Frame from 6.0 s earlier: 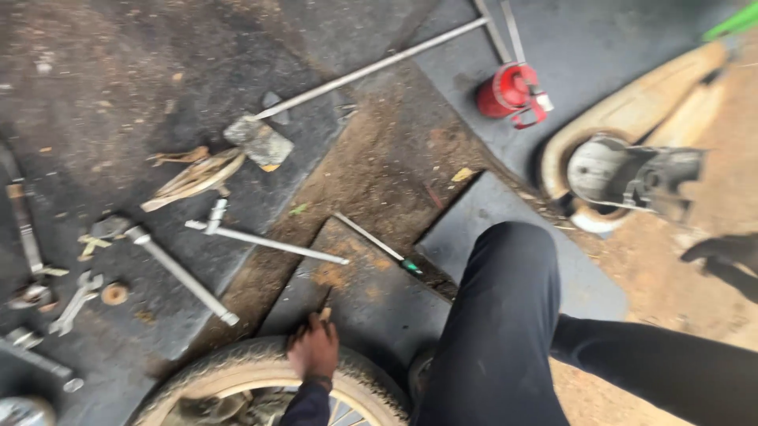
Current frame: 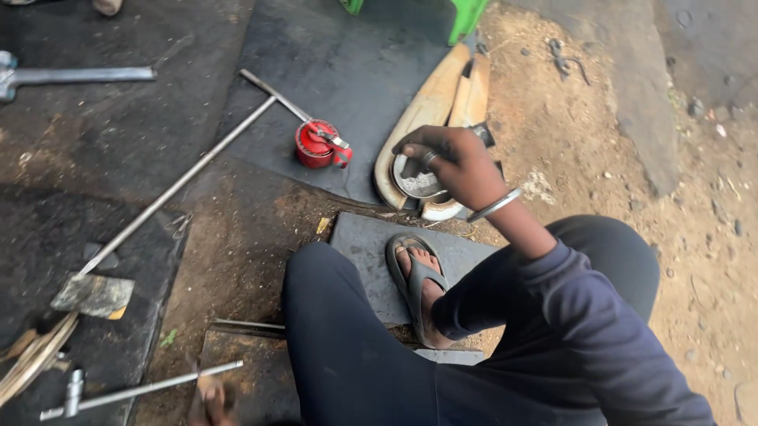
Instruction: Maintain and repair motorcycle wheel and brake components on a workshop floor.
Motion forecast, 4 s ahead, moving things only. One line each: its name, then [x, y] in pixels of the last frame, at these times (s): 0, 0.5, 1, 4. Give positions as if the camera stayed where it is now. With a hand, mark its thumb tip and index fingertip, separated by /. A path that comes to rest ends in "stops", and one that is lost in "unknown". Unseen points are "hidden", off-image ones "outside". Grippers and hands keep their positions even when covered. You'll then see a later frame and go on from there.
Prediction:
wooden-handled screwdriver: [206, 380] [354, 208] [413, 194] [558, 307]
left hand: [216, 408]/[219, 395] [354, 228]/[372, 229] [414, 215]/[422, 206] [546, 324]/[549, 308]
right hand: [408, 153]/[402, 151] [431, 177]/[410, 171] [430, 166]/[399, 125] [350, 123]/[355, 88]

